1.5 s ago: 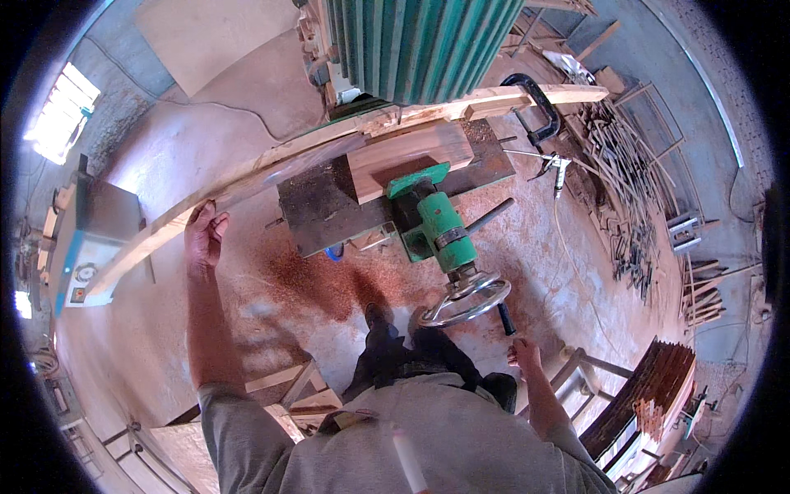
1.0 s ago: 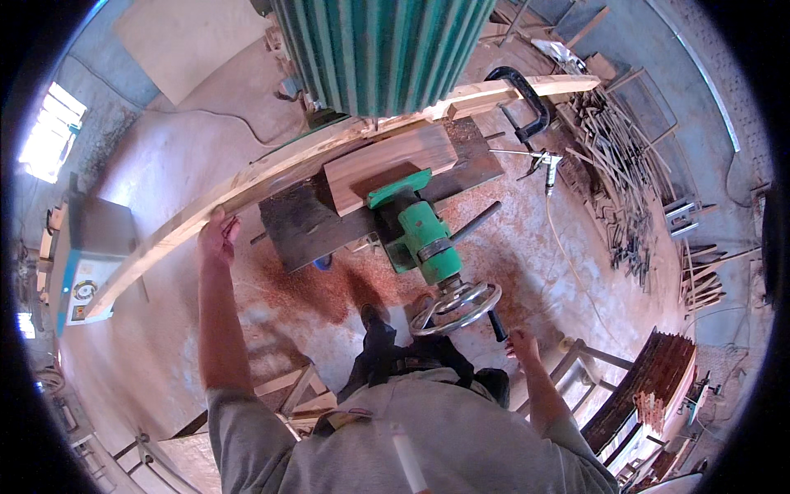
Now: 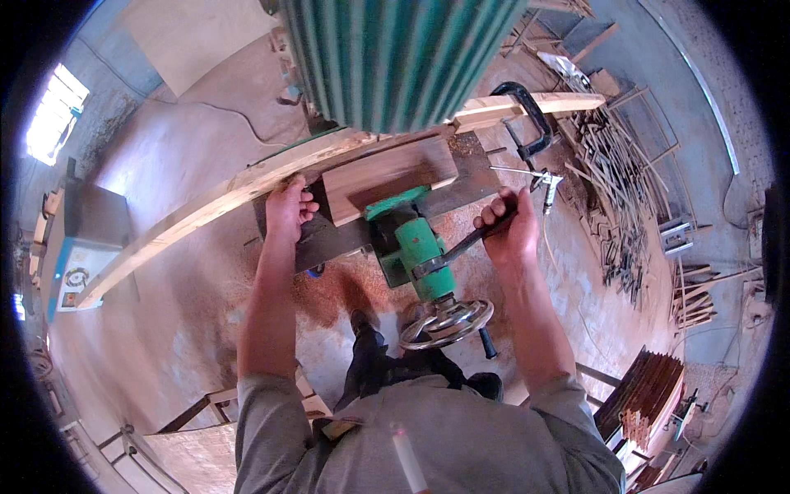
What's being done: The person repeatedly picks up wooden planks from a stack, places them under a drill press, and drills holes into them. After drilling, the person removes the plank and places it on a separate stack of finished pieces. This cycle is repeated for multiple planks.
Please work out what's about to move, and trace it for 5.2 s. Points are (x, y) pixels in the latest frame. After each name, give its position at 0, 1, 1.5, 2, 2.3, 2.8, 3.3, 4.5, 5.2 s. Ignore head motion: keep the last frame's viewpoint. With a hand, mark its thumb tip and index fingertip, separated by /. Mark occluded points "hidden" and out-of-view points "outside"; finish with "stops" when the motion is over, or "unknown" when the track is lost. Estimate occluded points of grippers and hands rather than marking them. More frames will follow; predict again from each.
dark metal clamp lever: (475, 237) (369, 275) stops
green drill feed lever with white grip: hidden hidden hidden (716, 179) (706, 193) (686, 211) (665, 230) hidden hidden

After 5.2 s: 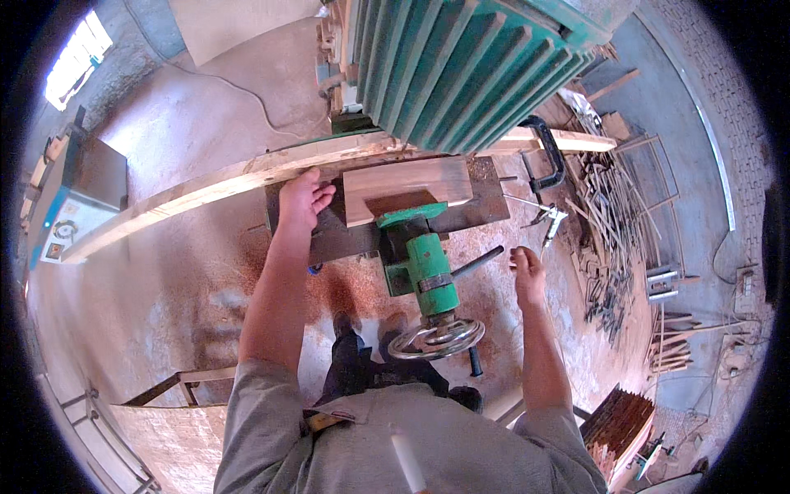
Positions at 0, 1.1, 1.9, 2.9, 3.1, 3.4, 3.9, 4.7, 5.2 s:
dark wooden plank: (370, 162) (463, 381) (569, 492) hidden hidden hidden hidden hidden hidden
dark wooden plank: hidden hidden hidden hidden outside outside outside (194, 465) (303, 337)
left hand: (311, 172)/(313, 175) (358, 344)/(356, 305) (563, 363)/(555, 346) (326, 489)/(313, 477) outside outside outside (231, 478)/(230, 470) (258, 392)/(254, 385)
right hand: (519, 253)/(514, 250) (508, 405)/(513, 393) outside (534, 404)/(534, 405) (487, 392)/(490, 387) (438, 399)/(439, 393) (450, 408)/(454, 403) (455, 362)/(455, 365) (482, 366)/(479, 368)

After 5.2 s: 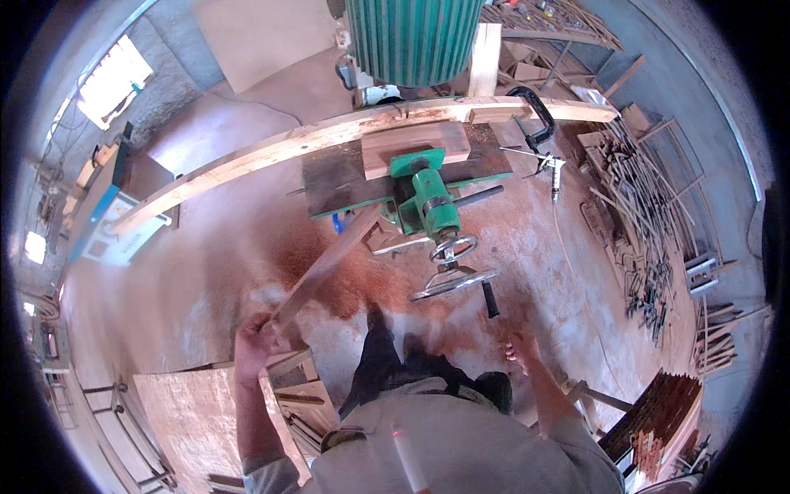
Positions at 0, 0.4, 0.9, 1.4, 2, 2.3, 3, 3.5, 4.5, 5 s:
dark wooden plank: (323, 268) (312, 169) (334, 150) (365, 144) (395, 132) stops
dark metal clamp lever: (479, 196) (479, 196) (479, 196) (479, 196) (479, 196) (478, 197) (479, 205) (378, 189) (387, 199) (387, 199)
left hand: (275, 324)/(273, 320) (254, 207)/(257, 202) (247, 168)/(252, 168) (281, 162)/(283, 167) (337, 146)/(338, 153) (342, 141)/(346, 153) (352, 153)/(355, 158) (340, 145)/(346, 153) stops
right hand: (509, 334)/(506, 338) (507, 338)/(503, 342) (497, 355)/(493, 359) (518, 340)/(513, 344) (517, 225)/(512, 226) (508, 203)/(501, 205) (510, 199)/(496, 201) (370, 177)/(380, 190) unknown

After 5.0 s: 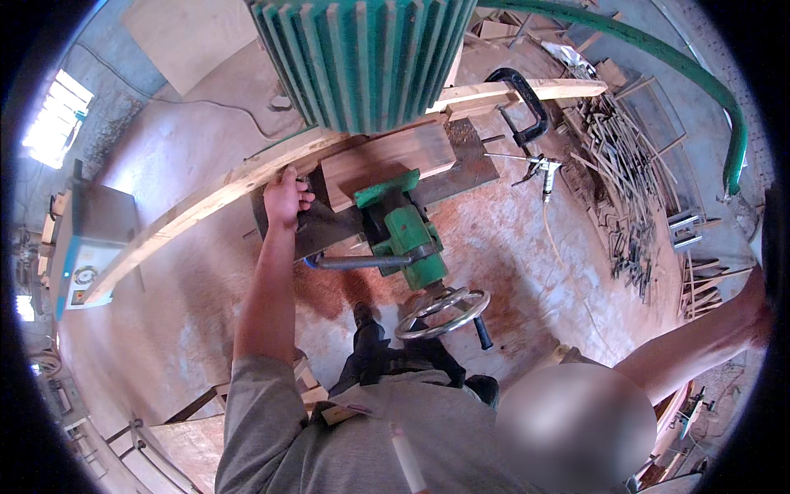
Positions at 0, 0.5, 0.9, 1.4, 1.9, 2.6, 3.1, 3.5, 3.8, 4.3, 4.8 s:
dark wooden plank: (358, 143) (361, 140) (358, 142) (357, 143) (356, 143) (356, 141) (359, 139) (361, 141) (348, 149) (220, 205) (475, 302)
dark metal clamp lever: (358, 262) (358, 262) (358, 262) (358, 262) (358, 262) (358, 262) (358, 262) (366, 260) (467, 226) stops
green drill feed lever with white grip: hidden (722, 167) (704, 190) (681, 204) (658, 219) (640, 224) hidden hidden hidden hidden hidden
left hand: (292, 169)/(298, 177) (290, 167)/(295, 173) (289, 168)/(295, 176) (289, 168)/(294, 175) (289, 167)/(293, 174) (291, 167)/(297, 174) (296, 165)/(301, 170) (297, 167)/(301, 171) (296, 166)/(300, 169) (158, 250)/(160, 244) (293, 329)/(300, 301)

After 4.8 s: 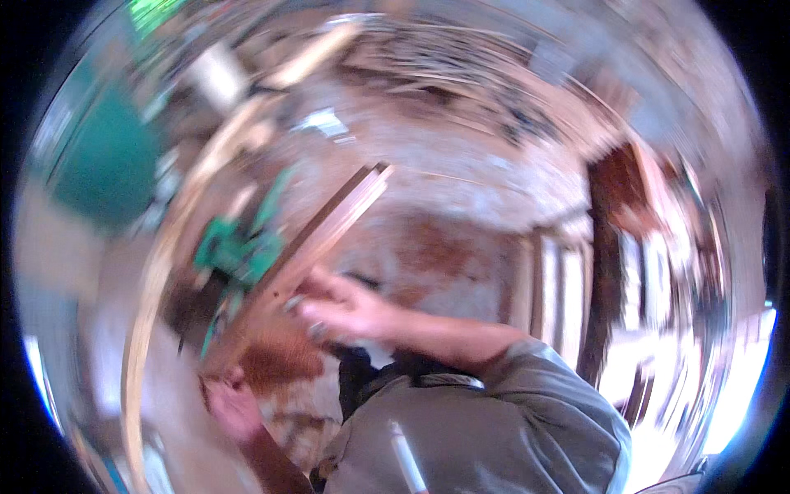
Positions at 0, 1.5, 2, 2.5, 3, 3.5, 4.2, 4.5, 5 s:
metal air blow gun: (310, 121) (310, 121) (310, 121) (305, 123) (275, 101) (235, 104) (296, 107) (301, 121) (303, 121)
left hand: (209, 387)/(203, 365) (402, 321)/(399, 318) (403, 332)/(386, 317) (432, 388)/(419, 390) (456, 375)/(450, 377) (446, 387)/(443, 385) (459, 396)/(457, 395) (468, 375)/(462, 376) (454, 370)/(449, 376)
right hand: (312, 305)/(294, 270) (625, 267)/(629, 267) (427, 177)/(424, 170) (304, 141)/(304, 145) (264, 117)/(274, 123) (233, 125)/(252, 118) (290, 123)/(291, 127) (301, 135)/(293, 135) (311, 131)/(303, 131)

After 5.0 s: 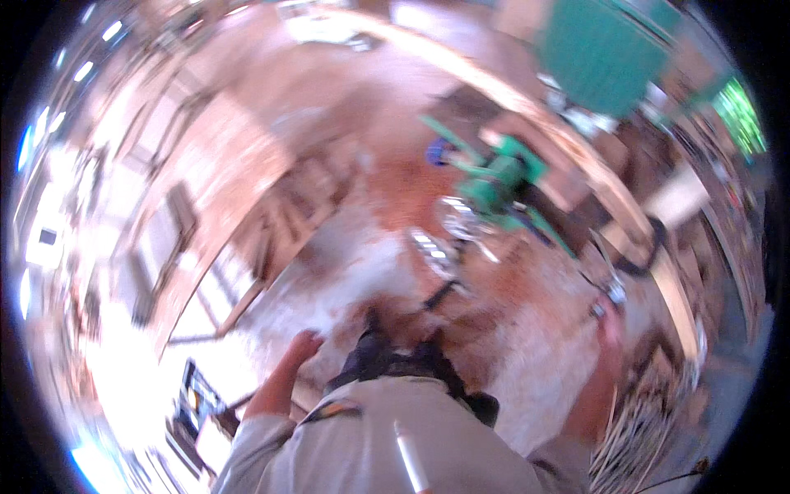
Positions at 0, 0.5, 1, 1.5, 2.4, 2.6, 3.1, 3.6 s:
dark wooden plank: hidden (166, 211) (169, 208) (171, 202) (367, 127) (424, 97) (497, 100) (533, 120)
left hand: (322, 340)/(318, 333) (247, 257)/(246, 255) (193, 225)/(179, 231) (191, 225)/(191, 230) (286, 111)/(288, 108) (349, 71)/(352, 73) (439, 61)/(442, 66) (485, 95)/(484, 102)
right hand: (603, 299)/(606, 291) (622, 319)/(627, 318) (579, 304)/(587, 307) (575, 314)/(582, 317) (575, 388)/(570, 381) (546, 415)/(540, 409) (491, 421)/(486, 414) (505, 367)/(502, 362)

